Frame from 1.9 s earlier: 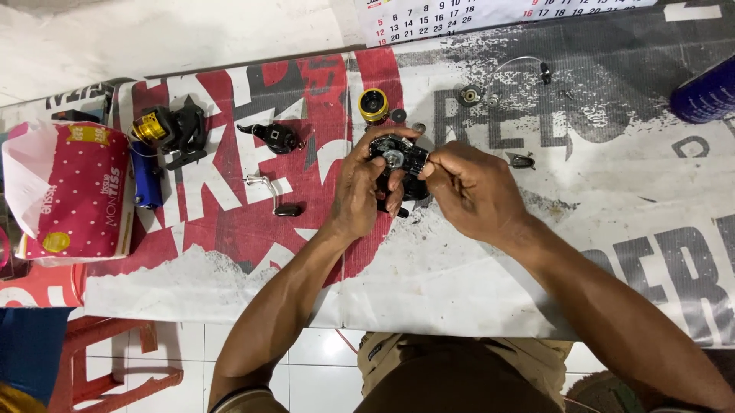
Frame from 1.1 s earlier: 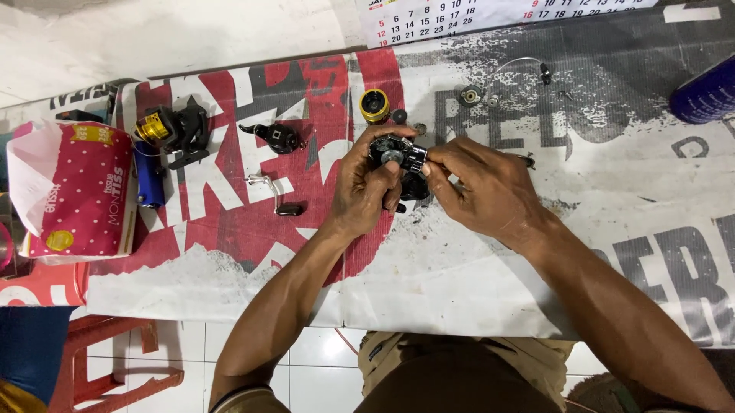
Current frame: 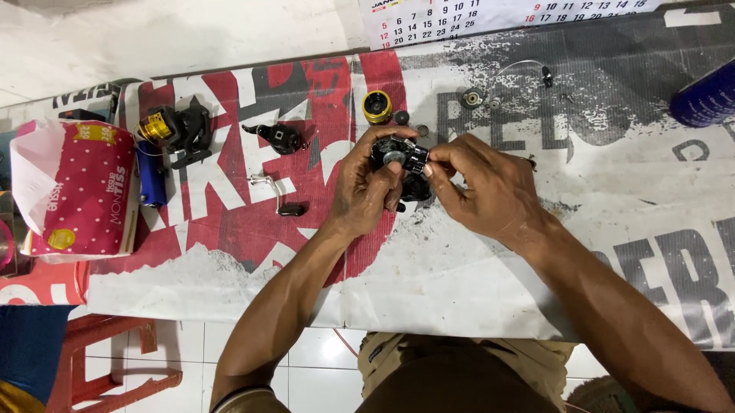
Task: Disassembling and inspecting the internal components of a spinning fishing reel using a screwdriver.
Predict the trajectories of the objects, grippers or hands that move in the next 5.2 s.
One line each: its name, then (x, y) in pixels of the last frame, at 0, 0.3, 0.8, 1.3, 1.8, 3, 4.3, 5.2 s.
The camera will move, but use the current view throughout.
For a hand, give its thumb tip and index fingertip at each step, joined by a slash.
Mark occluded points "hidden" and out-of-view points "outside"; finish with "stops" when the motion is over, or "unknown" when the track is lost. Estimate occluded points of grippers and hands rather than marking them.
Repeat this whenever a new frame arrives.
black spinning reel body: (399, 156) (399, 156) (398, 156) (398, 157) (399, 154) (401, 146) (316, 112) (339, 116)
black reel side cover: (416, 189) (416, 189) (416, 189) (416, 189) (416, 189) (416, 189) (416, 189) (395, 195)
left hand: (396, 162)/(413, 135) (395, 161)/(412, 134) (395, 163)/(413, 135) (394, 165)/(414, 136) (392, 160)/(411, 134) (371, 134)/(412, 113) (289, 125)/(311, 85) (308, 127)/(333, 91)
right hand: (435, 164)/(431, 164) (437, 161)/(428, 158) (435, 162)/(429, 164) (433, 167)/(428, 165) (434, 165)/(429, 162) (444, 144)/(438, 140) (451, 145)/(448, 127) (404, 200)/(394, 192)

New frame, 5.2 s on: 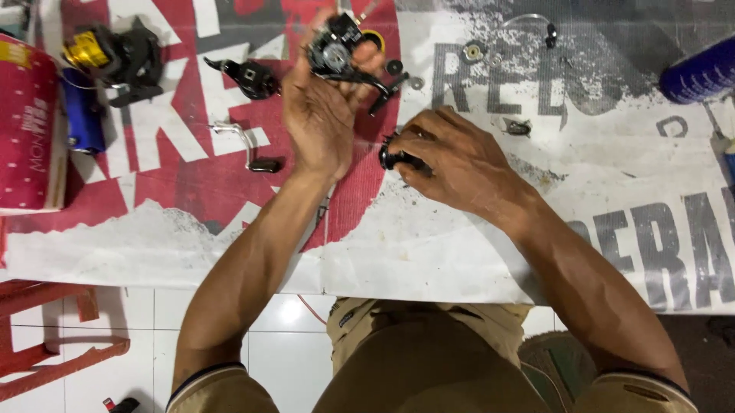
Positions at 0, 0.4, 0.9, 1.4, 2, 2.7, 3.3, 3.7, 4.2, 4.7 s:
black spinning reel body: (335, 54) (357, 64) (402, 88) (417, 94) (418, 95) (419, 102) (429, 106) (422, 100) (360, 62) (349, 52)
black reel side cover: (394, 153) (391, 157) (422, 116) (422, 102) (424, 101) (419, 103) (434, 103) (428, 96) (365, 56) (354, 49)
left hand: (298, 62)/(328, 22) (316, 71)/(357, 26) (368, 91)/(395, 38) (391, 105)/(415, 45) (388, 106)/(413, 45) (410, 122)/(425, 67) (403, 117)/(423, 69) (400, 107)/(421, 62) (336, 66)/(381, 44) (325, 57)/(366, 38)
right hand: (400, 160)/(391, 151) (402, 162)/(400, 171) (418, 134)/(435, 93) (427, 122)/(443, 82) (428, 118)/(437, 80) (430, 120)/(493, 35) (427, 126)/(441, 75) (418, 138)/(455, 40) (488, 71)/(492, 49) (442, 163)/(439, 153)

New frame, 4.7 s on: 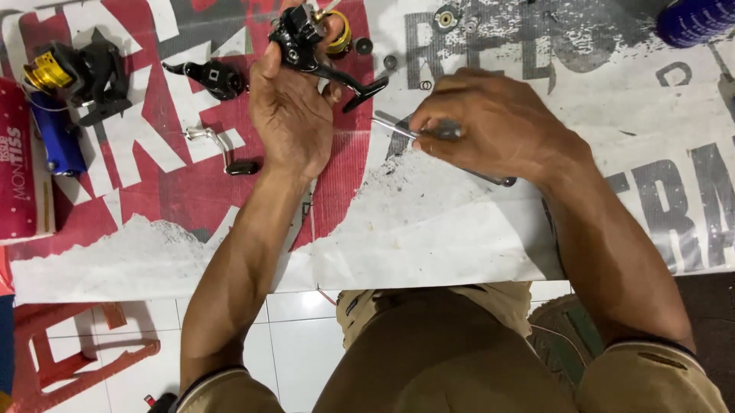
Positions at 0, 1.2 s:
black spinning reel body: (299, 41) (281, 42)
black reel side cover: (294, 40) (277, 38)
screwdriver with clear and red handle: (446, 149) (509, 133)
left hand: (272, 50)/(315, 22) (254, 45)/(283, 11)
right hand: (420, 146)/(417, 135) (488, 118)/(484, 93)

